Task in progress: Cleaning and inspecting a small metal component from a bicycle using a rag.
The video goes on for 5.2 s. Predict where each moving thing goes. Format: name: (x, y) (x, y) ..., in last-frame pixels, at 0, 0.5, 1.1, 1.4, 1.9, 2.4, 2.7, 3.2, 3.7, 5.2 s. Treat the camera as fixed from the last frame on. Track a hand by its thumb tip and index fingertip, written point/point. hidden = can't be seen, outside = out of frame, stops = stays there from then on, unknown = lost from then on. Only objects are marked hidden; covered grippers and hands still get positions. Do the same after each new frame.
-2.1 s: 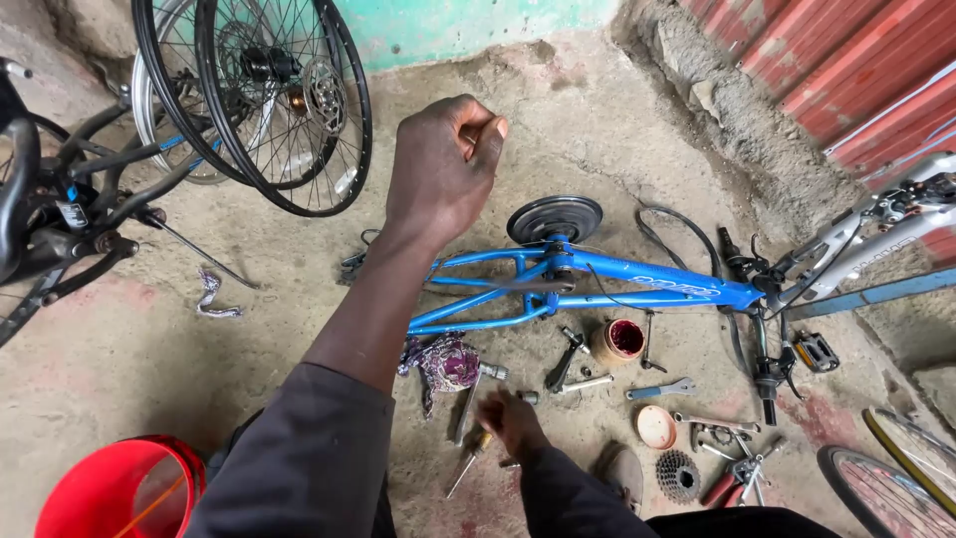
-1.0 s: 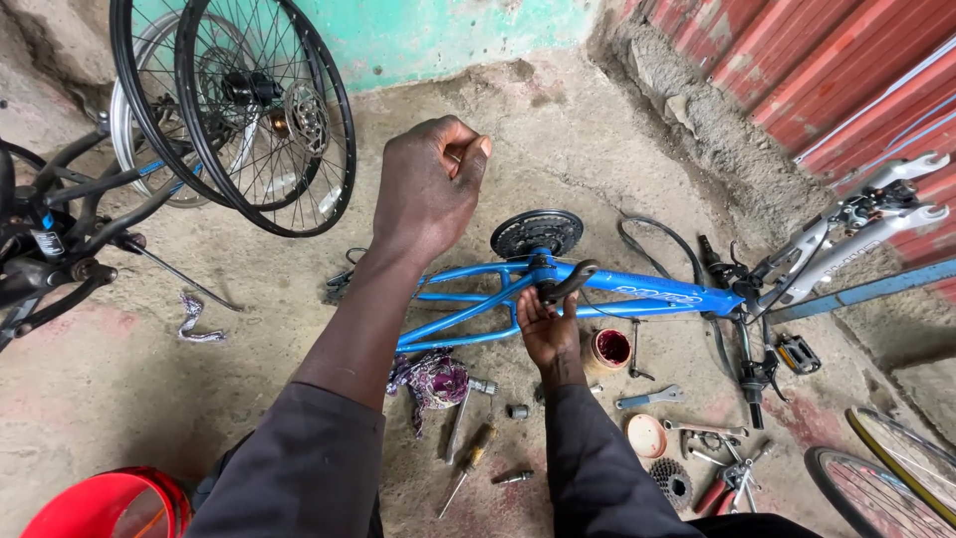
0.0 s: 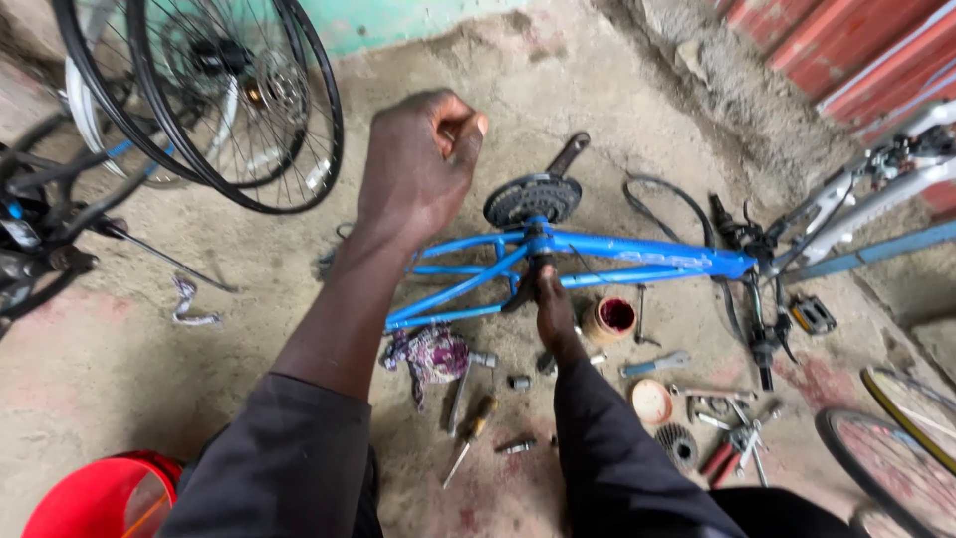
purple and white patterned rag: (429, 356) (429, 356) (429, 356) (429, 356) (429, 356) (429, 356) (441, 359) (461, 369) (459, 369) (699, 368)
left hand: (478, 132)/(477, 137) (460, 102)/(505, 112) (561, 277)/(553, 260) (547, 275)/(539, 259) (514, 279)/(497, 268) (511, 292)/(490, 273) (505, 269)/(487, 249) (504, 282)/(486, 264) (504, 267)/(492, 260) (537, 282)/(507, 300)
right hand: (549, 275)/(524, 276) (596, 427)/(593, 425) (545, 422)/(558, 431) (545, 424)/(558, 427) (547, 433)/(554, 435) (447, 364)/(451, 342) (461, 381)/(456, 383) (477, 344)/(474, 344) (457, 359)/(458, 355) (772, 254)/(707, 274)

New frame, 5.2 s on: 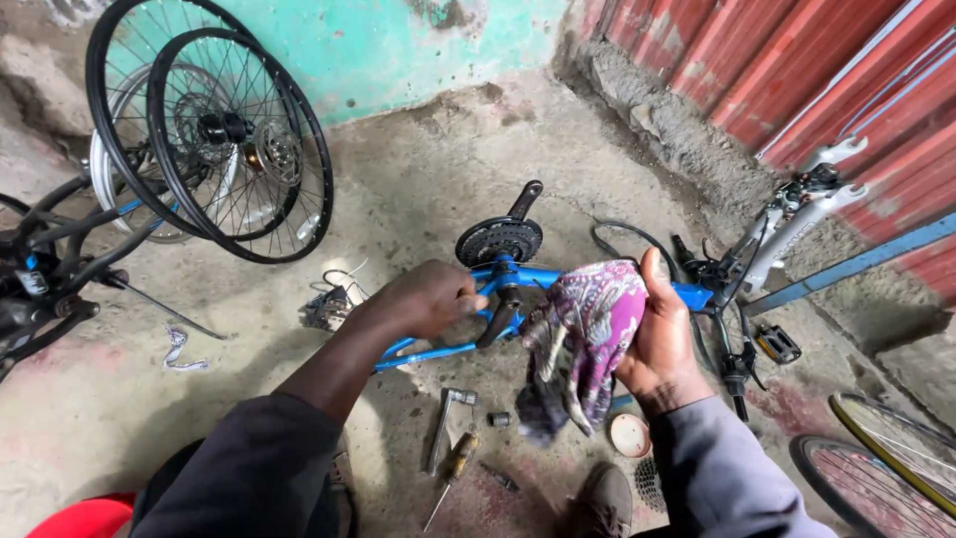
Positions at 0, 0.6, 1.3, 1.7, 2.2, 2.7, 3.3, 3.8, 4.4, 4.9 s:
purple and white patterned rag: (586, 336) (555, 340) (539, 341) (508, 396) (489, 396) (493, 343) (514, 365) (544, 319) (553, 307) (538, 320)
small round metal component: hidden hidden hidden hidden (532, 310) (526, 263) (527, 258) (525, 271) hidden hidden
left hand: (478, 298)/(456, 317) (486, 286)/(492, 295) (490, 276)/(502, 291) (523, 299)/(512, 319) (530, 337)/(530, 310) (522, 263)/(521, 265) (524, 260)/(528, 255) (520, 278)/(521, 263) (521, 274)/(521, 270) (535, 277)/(540, 274)
right hand: (655, 253)/(611, 276) (627, 283)/(591, 293) (596, 290)/(572, 302) (560, 338)/(567, 323) (537, 299)/(544, 290) (536, 286)/(516, 294) (511, 353)/(499, 338) (544, 279)/(531, 287) (525, 282)/(531, 286) (552, 254)/(554, 273)

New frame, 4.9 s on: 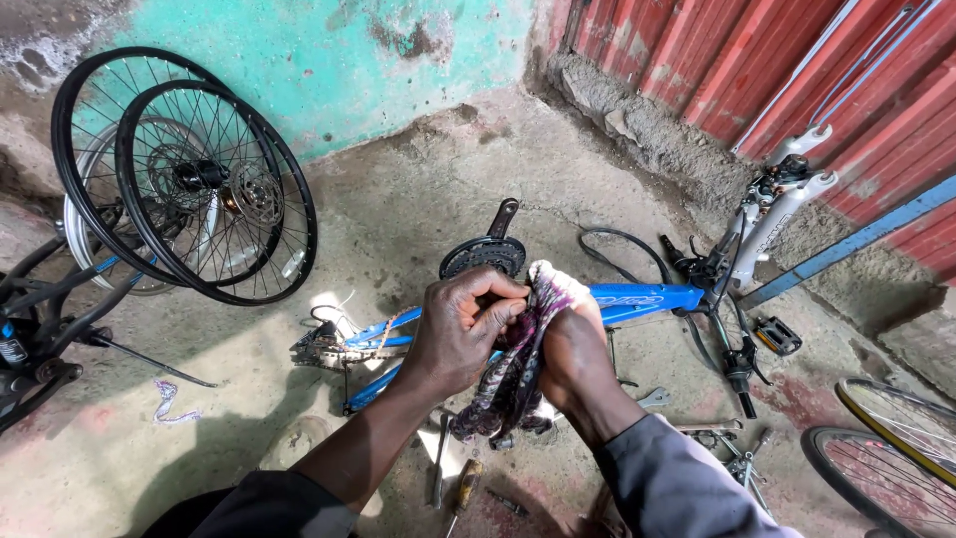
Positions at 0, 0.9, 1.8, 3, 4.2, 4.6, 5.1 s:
purple and white patterned rag: (523, 347) (546, 322) (540, 335) (484, 469) stops
small round metal component: hidden (521, 291) (513, 287) (480, 328) (518, 334) stops
left hand: (522, 298)/(527, 295) (514, 301)/(511, 295) (506, 295)/(505, 281) (475, 325)/(471, 339) (462, 318)/(441, 319) (472, 332)/(449, 332) (474, 329)/(451, 330)
right hand: (538, 274)/(540, 293) (513, 299)/(533, 326) (526, 287)/(522, 290) (481, 334)/(479, 324) (521, 336)/(528, 338) stops

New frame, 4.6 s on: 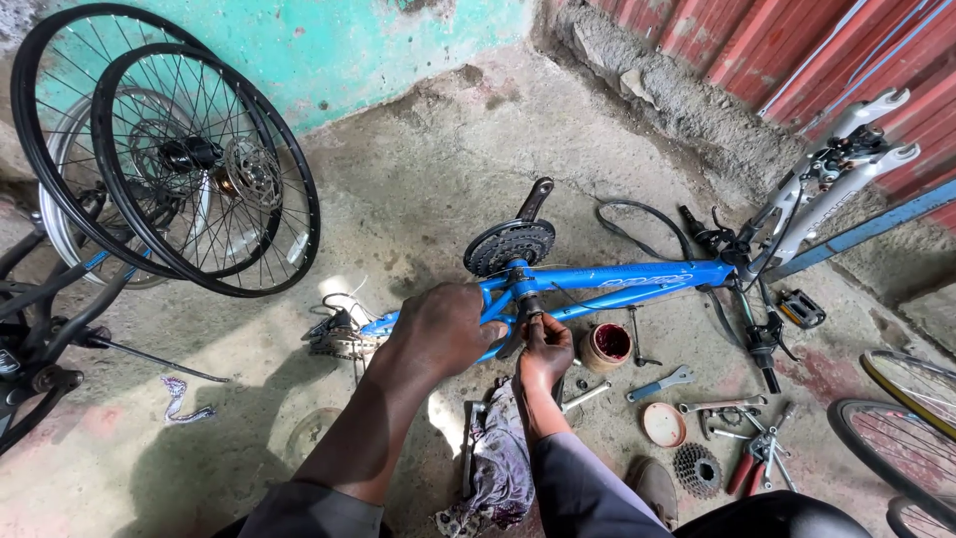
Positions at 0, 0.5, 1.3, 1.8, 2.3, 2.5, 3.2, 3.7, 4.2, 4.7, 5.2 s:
black-handled crank puller tool: hidden hidden (567, 368) (567, 368) (567, 368) (567, 368) (560, 369) (551, 357) (535, 365) (533, 378) (532, 350)
left hand: (497, 327)/(470, 325) (500, 325)/(472, 323) (497, 322)/(472, 322) (502, 335)/(470, 324) (505, 338)/(482, 324) (508, 338)/(486, 322) (512, 344)/(491, 327) (515, 313)/(490, 334) (525, 301)/(544, 309) (523, 331)/(543, 337) (529, 323)/(540, 329)
right hand: (539, 316)/(545, 317) (533, 316)/(543, 317) (546, 315)/(524, 323) (527, 312)/(533, 317) (533, 324)/(529, 328) (545, 318)/(518, 328) (539, 395)/(548, 409) (552, 395)/(564, 398) (562, 344)/(567, 353) (538, 371)/(541, 373) (537, 349)/(533, 356)

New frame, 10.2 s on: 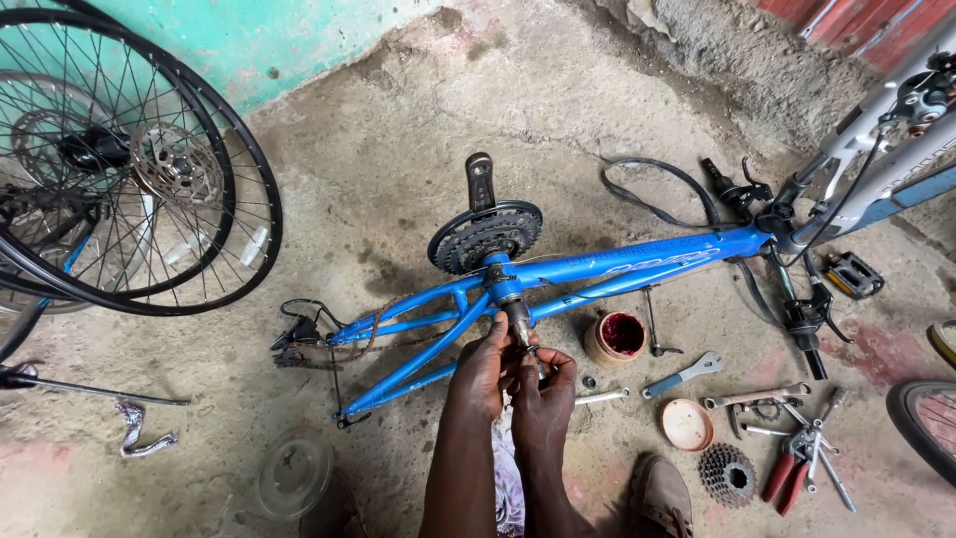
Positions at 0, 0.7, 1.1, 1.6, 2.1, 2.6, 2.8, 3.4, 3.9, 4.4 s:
left hand: (499, 312)/(532, 340) (526, 304)/(518, 353) (512, 333)/(536, 331) (516, 333)/(527, 347) (511, 330)/(523, 347) (520, 326)/(537, 337) (525, 329)/(522, 337) (512, 329)/(530, 337) (518, 330)/(537, 332) (517, 332)/(521, 344)

